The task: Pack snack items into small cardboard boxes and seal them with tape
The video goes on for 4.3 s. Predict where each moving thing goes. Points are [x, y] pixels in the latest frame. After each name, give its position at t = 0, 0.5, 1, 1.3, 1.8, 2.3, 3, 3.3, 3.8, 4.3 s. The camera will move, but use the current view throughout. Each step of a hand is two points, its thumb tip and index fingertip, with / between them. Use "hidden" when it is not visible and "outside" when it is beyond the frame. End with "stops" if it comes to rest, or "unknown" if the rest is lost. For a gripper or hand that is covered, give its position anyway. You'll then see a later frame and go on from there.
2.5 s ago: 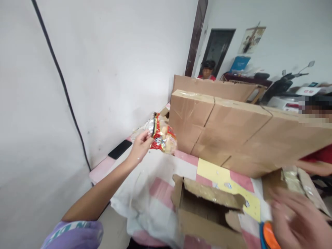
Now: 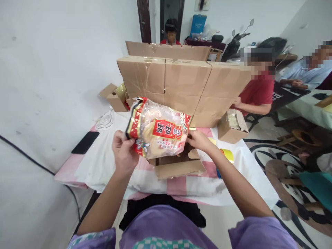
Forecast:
red and clear snack bag: [160, 130] [172, 137] [177, 142] [175, 148] [179, 146] [179, 144] [179, 144] hidden hidden hidden
small cardboard box with taped flaps: [177, 163] [177, 163] [177, 163] [173, 152] [175, 150] [172, 149] [178, 149] [179, 154] [181, 154] [179, 150]
left hand: [134, 140]/[124, 147] [156, 145]/[154, 139] [161, 149]/[156, 123] [165, 146]/[170, 144] [180, 154]/[190, 151] [144, 158]/[144, 134] [159, 145]/[155, 133] [158, 149]/[163, 138] [164, 148]/[169, 143] [164, 149]/[167, 143]
right hand: [186, 139]/[183, 138] [189, 133]/[185, 130] [201, 143]/[199, 133] [192, 151]/[188, 150] [200, 155]/[197, 152] [193, 160]/[188, 151] [200, 149]/[203, 139] [195, 152]/[191, 152] [195, 152]/[194, 145] [193, 151]/[193, 147]

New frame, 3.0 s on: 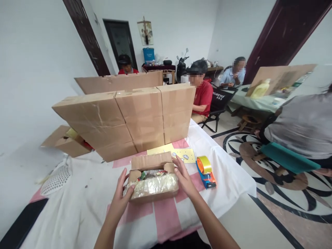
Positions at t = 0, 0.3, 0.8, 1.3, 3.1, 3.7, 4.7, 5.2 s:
left hand: [132, 183]/[125, 169] [133, 187]/[135, 173] [139, 184]/[145, 174] [139, 185]/[141, 175] [159, 193]/[163, 179] [159, 192]/[160, 177] [160, 189]/[159, 175] [159, 188]/[159, 174]
right hand: [176, 169]/[176, 156] [173, 174]/[169, 175] [173, 173]/[171, 165] [172, 172]/[171, 167] [179, 169]/[173, 170] [177, 171]/[173, 173] [176, 170]/[172, 167] [178, 173]/[174, 170]

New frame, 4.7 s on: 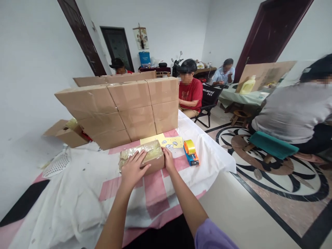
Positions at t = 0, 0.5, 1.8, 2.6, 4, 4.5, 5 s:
blue and orange tape dispenser with yellow roll: [191, 152] [191, 152] [178, 160] [179, 171] [184, 174] [184, 226] [184, 193]
strip of clear tape: hidden hidden hidden hidden [171, 229] [142, 221] [121, 216]
left hand: [148, 164]/[147, 153] [147, 164]/[147, 152] [177, 171]/[175, 166] [175, 177]/[179, 180] [170, 235]/[171, 248] outside [119, 218]/[123, 211]
right hand: [164, 150]/[160, 149] [165, 152]/[161, 150] [175, 159]/[188, 145] unknown

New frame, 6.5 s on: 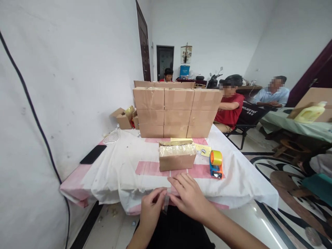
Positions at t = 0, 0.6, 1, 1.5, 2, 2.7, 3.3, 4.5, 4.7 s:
small cardboard box with taped flaps: [177, 156] [177, 156] [177, 156] [175, 155] [178, 158] [238, 128] [215, 128] [216, 133] [216, 133]
strip of clear tape: [167, 199] [172, 140] [167, 146] hidden hidden hidden hidden hidden hidden
left hand: [166, 191]/[168, 192] [152, 192]/[148, 185] [152, 176]/[148, 166] [167, 165]/[165, 155] [164, 162]/[163, 152] [169, 168]/[170, 159] [169, 167]/[171, 167] unknown
right hand: [169, 195]/[167, 183] [175, 136]/[178, 142] [166, 142]/[169, 144] [164, 142]/[169, 141] [188, 166]/[194, 145] [232, 139]/[255, 135] [209, 129]/[218, 121] [126, 145]/[128, 141] [127, 145]/[128, 141]

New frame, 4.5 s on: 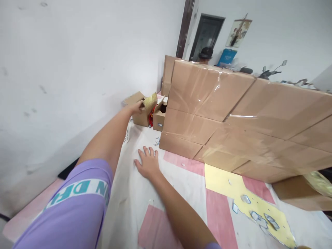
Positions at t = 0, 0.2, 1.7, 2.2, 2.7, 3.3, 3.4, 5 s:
small cardboard box with taped flaps: hidden hidden [210, 219] [205, 220] [201, 222] [205, 226] [208, 234] outside
green and white tube: hidden hidden [140, 117] [139, 113] [133, 131] [134, 215] [128, 241] outside
right hand: [135, 160]/[139, 150] [136, 160]/[139, 150] outside/[240, 232] unknown

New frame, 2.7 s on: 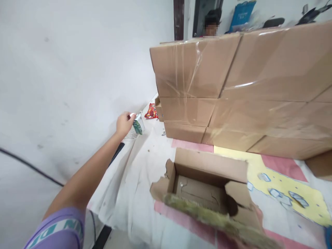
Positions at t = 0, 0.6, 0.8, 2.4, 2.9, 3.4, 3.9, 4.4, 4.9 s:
small cardboard box with taped flaps: [207, 197] [210, 208] [211, 216] outside outside outside outside outside outside
green and white tube: [137, 124] [141, 188] [135, 203] [213, 243] [210, 227] [214, 238] outside hidden hidden
left hand: [135, 115]/[134, 118] [150, 181]/[141, 170] [142, 184]/[138, 175] outside/[210, 229] [196, 229]/[208, 216] unknown
right hand: [229, 226]/[240, 199] [229, 239]/[244, 198] outside/[247, 201] outside outside outside outside outside/[271, 233] outside

